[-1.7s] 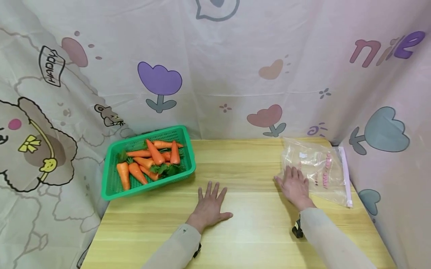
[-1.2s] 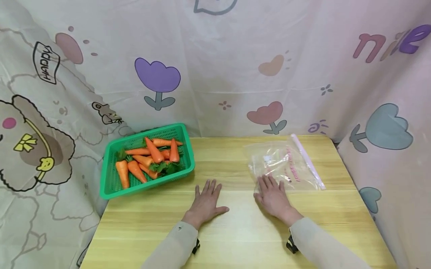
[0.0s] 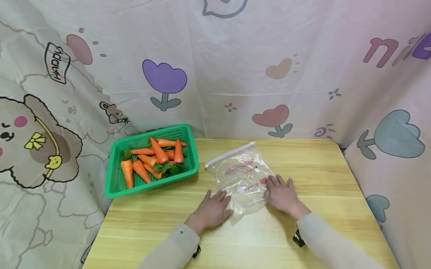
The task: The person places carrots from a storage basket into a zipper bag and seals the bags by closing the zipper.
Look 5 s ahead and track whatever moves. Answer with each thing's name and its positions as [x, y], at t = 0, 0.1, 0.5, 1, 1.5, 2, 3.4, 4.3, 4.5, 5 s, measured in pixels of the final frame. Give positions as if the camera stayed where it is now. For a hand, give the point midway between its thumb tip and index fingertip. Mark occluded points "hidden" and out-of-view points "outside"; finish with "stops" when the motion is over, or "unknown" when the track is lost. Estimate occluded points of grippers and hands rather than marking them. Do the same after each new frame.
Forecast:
clear plastic zipper bag: [242, 179] [241, 179] [243, 180] [249, 177] [248, 177] [247, 176] [250, 176] [256, 178] stops
left hand: [227, 205] [229, 209] [238, 211] [220, 183] [229, 210] [228, 209] [210, 193] [212, 192] [215, 191] [217, 185]
right hand: [263, 185] [264, 182] [262, 172] [255, 198] [266, 177] [261, 179] [217, 181] [224, 180] [225, 180] [227, 182]

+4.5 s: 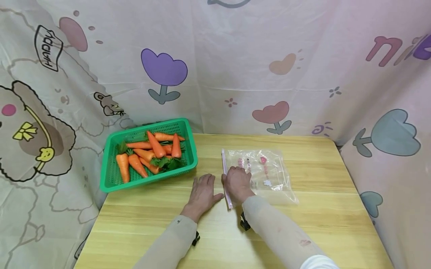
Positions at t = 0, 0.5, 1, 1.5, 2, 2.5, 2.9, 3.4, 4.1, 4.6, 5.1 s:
clear plastic zipper bag: [257, 176] [257, 176] [260, 173] [251, 171] [253, 177] [258, 172] [271, 170] [253, 173] [256, 182] stops
left hand: [214, 187] [216, 181] [227, 176] [213, 181] [219, 184] [224, 178] [232, 177] [227, 190] [219, 189] [226, 180] [219, 183]
right hand: [224, 176] [226, 178] [233, 176] [261, 167] [260, 168] [261, 177] [253, 175] [251, 173] [247, 175] stops

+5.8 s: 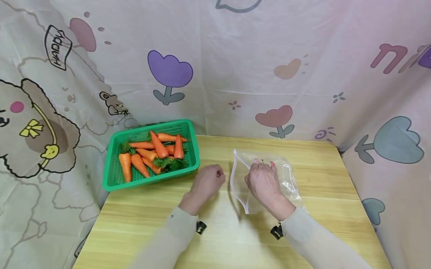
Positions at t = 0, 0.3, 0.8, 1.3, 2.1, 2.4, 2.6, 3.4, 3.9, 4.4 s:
orange carrot with green leaves: [178, 148] [178, 148] [178, 148] [178, 148] [181, 149] [180, 149] [180, 149] [179, 147] [168, 144] [183, 146]
left hand: [217, 177] [186, 156] [173, 147] [168, 145] [175, 144] [174, 144] [173, 144] [164, 146] [151, 147] [165, 149]
right hand: [252, 175] [253, 175] [255, 176] [255, 176] [251, 176] [252, 177] [252, 177] [255, 175] [258, 173] [257, 169]

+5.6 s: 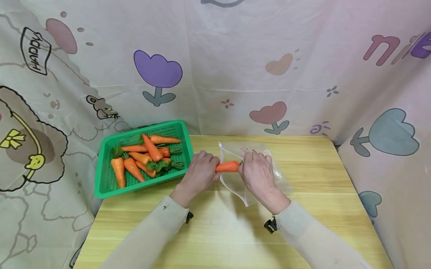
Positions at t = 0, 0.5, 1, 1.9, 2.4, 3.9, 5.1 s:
orange carrot with green leaves: [227, 167] [229, 168] [231, 170] [234, 173] stops
left hand: [213, 170] [219, 169] [222, 169] [222, 168] [192, 156] [148, 149] unknown

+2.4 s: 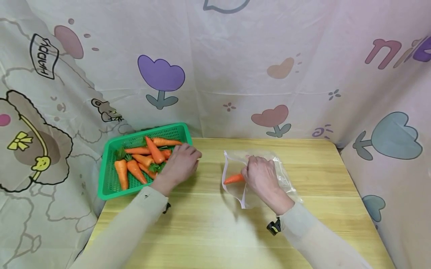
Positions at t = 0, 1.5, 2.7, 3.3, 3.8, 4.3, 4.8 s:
clear plastic zipper bag: [259, 178] [262, 179] [261, 180] [260, 181] [259, 178] [253, 176] [247, 177]
orange carrot with green leaves: [155, 151] [157, 154] hidden [164, 151] [170, 148] [200, 164] [222, 166]
left hand: [194, 158] [151, 151] unknown

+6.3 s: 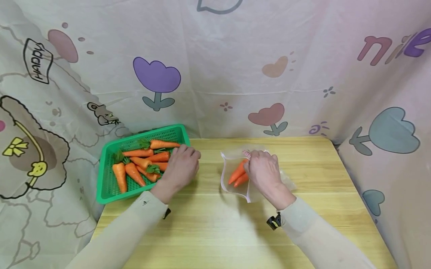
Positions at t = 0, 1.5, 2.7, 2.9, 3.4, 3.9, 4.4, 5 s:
clear plastic zipper bag: [255, 174] [253, 183] [258, 178] [258, 179] [258, 178] [257, 176] [253, 172] [246, 172]
light orange carrot with green leaves: [141, 162] [141, 162] [160, 157] [158, 158] [160, 156] [161, 153] [177, 157] [222, 176]
left hand: [191, 159] [128, 159] [149, 164] [146, 163] [146, 161] [145, 158] [161, 164] [205, 181]
right hand: [249, 165] [243, 180] [246, 171] [246, 171] [246, 171] [248, 168] [248, 166] [245, 163]

